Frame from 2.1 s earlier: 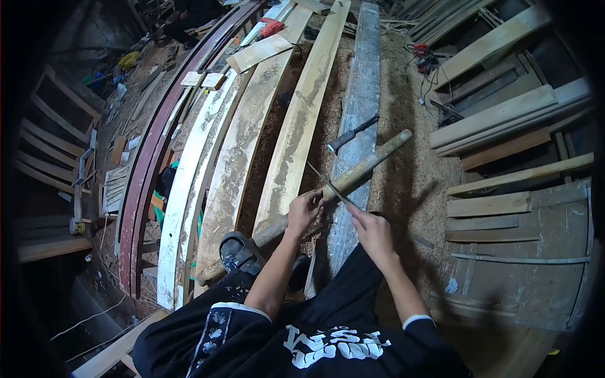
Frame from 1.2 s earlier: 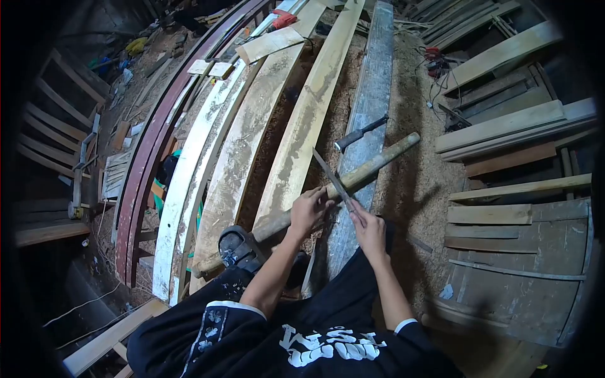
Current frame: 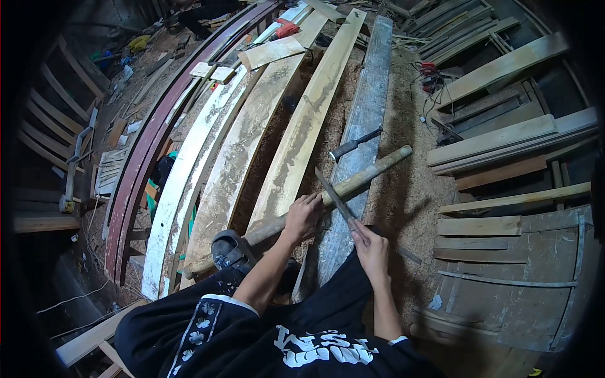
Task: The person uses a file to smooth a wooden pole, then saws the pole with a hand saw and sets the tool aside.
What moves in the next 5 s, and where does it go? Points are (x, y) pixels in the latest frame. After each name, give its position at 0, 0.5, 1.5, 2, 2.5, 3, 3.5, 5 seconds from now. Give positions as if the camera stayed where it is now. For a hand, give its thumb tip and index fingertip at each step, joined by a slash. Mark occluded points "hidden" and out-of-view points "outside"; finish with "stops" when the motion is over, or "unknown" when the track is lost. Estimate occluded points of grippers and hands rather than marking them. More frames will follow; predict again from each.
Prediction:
narrow hand saw: (341, 206) (338, 203) (344, 202) (335, 199) (334, 197) (333, 196) (334, 198) (346, 213)
right hand: (354, 233)/(357, 221) (350, 232)/(350, 219) (355, 226)/(357, 213) (347, 229)/(347, 215) (344, 225)/(346, 212) (345, 225)/(346, 210) (346, 224)/(345, 210) (361, 240)/(361, 227)

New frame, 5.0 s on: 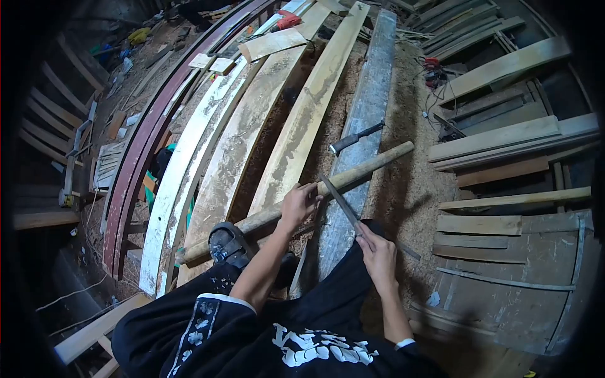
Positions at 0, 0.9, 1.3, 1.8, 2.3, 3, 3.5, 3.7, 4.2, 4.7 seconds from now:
narrow hand saw: (346, 209) (337, 204) (335, 194) (336, 193) (329, 183) (333, 190) (330, 184) (342, 204) (327, 179) (323, 178)
right hand: (361, 237)/(361, 223) (355, 233)/(355, 221) (352, 227)/(353, 214) (353, 226)/(354, 212) (348, 219)/(348, 206) (345, 223)/(346, 208) (345, 218)/(345, 202) (354, 237)/(354, 222) (337, 209)/(338, 192) (334, 207)/(333, 190)

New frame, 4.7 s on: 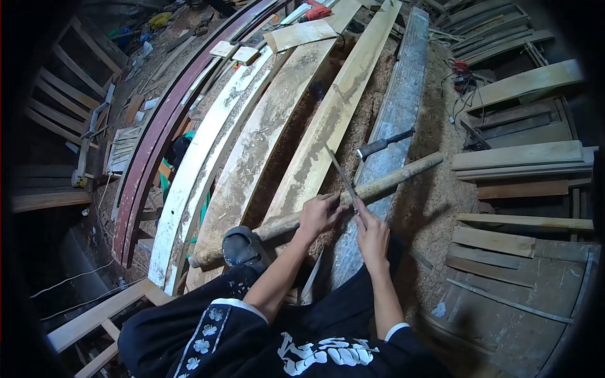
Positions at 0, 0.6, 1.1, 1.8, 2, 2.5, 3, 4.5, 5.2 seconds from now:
narrow hand saw: (349, 187) (356, 196) (362, 214) (363, 214) (359, 209) (358, 207) (352, 191) (369, 202) (359, 212)
right hand: (357, 219)/(358, 201) (366, 226)/(366, 208) (373, 246)/(374, 230) (376, 245)/(378, 229) (371, 246)/(372, 229) (366, 239)/(368, 221) (358, 222)/(362, 205) (380, 234)/(383, 218) (370, 245)/(372, 230)

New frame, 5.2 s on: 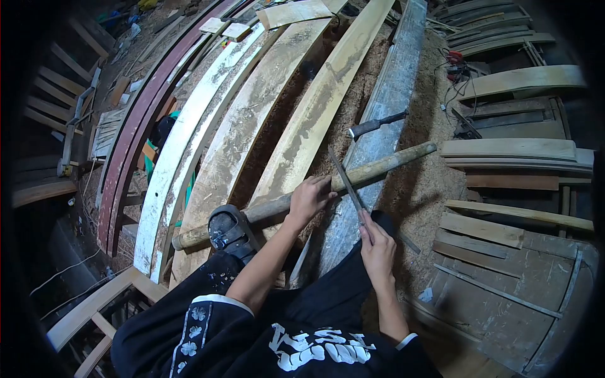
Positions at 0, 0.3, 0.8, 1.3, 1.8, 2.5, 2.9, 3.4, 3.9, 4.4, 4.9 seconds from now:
narrow hand saw: (352, 192) (346, 181) (344, 177) (342, 175) (343, 175) (350, 191) (351, 195) (342, 173) (348, 189) (346, 183) (351, 188)
right hand: (363, 227)/(365, 211) (352, 214)/(356, 198) (352, 205)/(354, 190) (352, 205)/(351, 190) (356, 200)/(355, 185) (363, 224)/(364, 211) (362, 230)/(364, 215) (352, 205)/(354, 191) (356, 223)/(358, 208) (359, 217)/(359, 205) (359, 217)/(366, 202)

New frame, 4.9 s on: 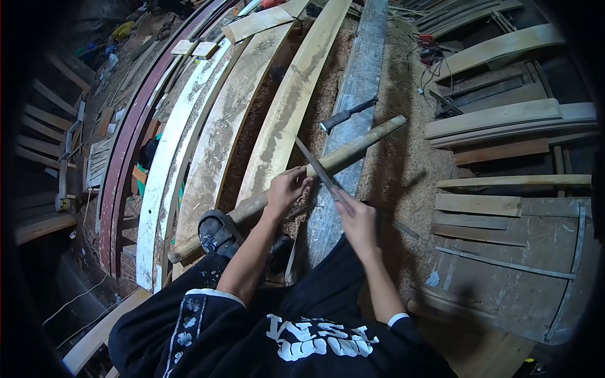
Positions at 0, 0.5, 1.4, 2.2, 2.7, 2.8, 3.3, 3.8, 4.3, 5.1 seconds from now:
narrow hand saw: (324, 177) (318, 171) (308, 154) (317, 169) (313, 160) (314, 160) (312, 161) (316, 167) (311, 156) (322, 169)
round wooden pole: (291, 182) (286, 178) (281, 176) (283, 180) (280, 173) (282, 168) (284, 173) (280, 171) (277, 176) (277, 169)
left hand: (310, 180)/(304, 168) (303, 173)/(299, 162) (301, 175)/(296, 158) (303, 178)/(297, 161) (299, 167)/(294, 155) (299, 167)/(292, 154) (302, 170)/(294, 156) (299, 167)/(292, 156) (300, 171)/(294, 159) (298, 163)/(291, 152)
right hand: (337, 204)/(342, 188) (333, 210)/(329, 187) (323, 184)/(326, 168) (333, 199)/(332, 186) (324, 183)/(325, 169) (328, 182)/(329, 169) (329, 192)/(330, 179) (331, 198)/(332, 183) (330, 183)/(331, 171) (339, 200)/(341, 184)

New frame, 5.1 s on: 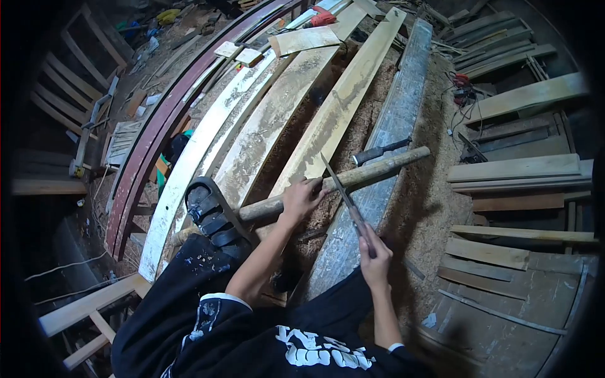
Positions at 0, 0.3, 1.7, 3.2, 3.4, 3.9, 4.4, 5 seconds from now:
narrow hand saw: (350, 205) (352, 208) (339, 188) (350, 207) (347, 200) stops
right hand: (361, 239)/(366, 223) (366, 243)/(369, 230) (346, 223)/(354, 209) (359, 245)/(366, 231) (354, 239)/(361, 225) (354, 240)/(359, 227) (353, 237)/(359, 223) (349, 237)/(354, 223)

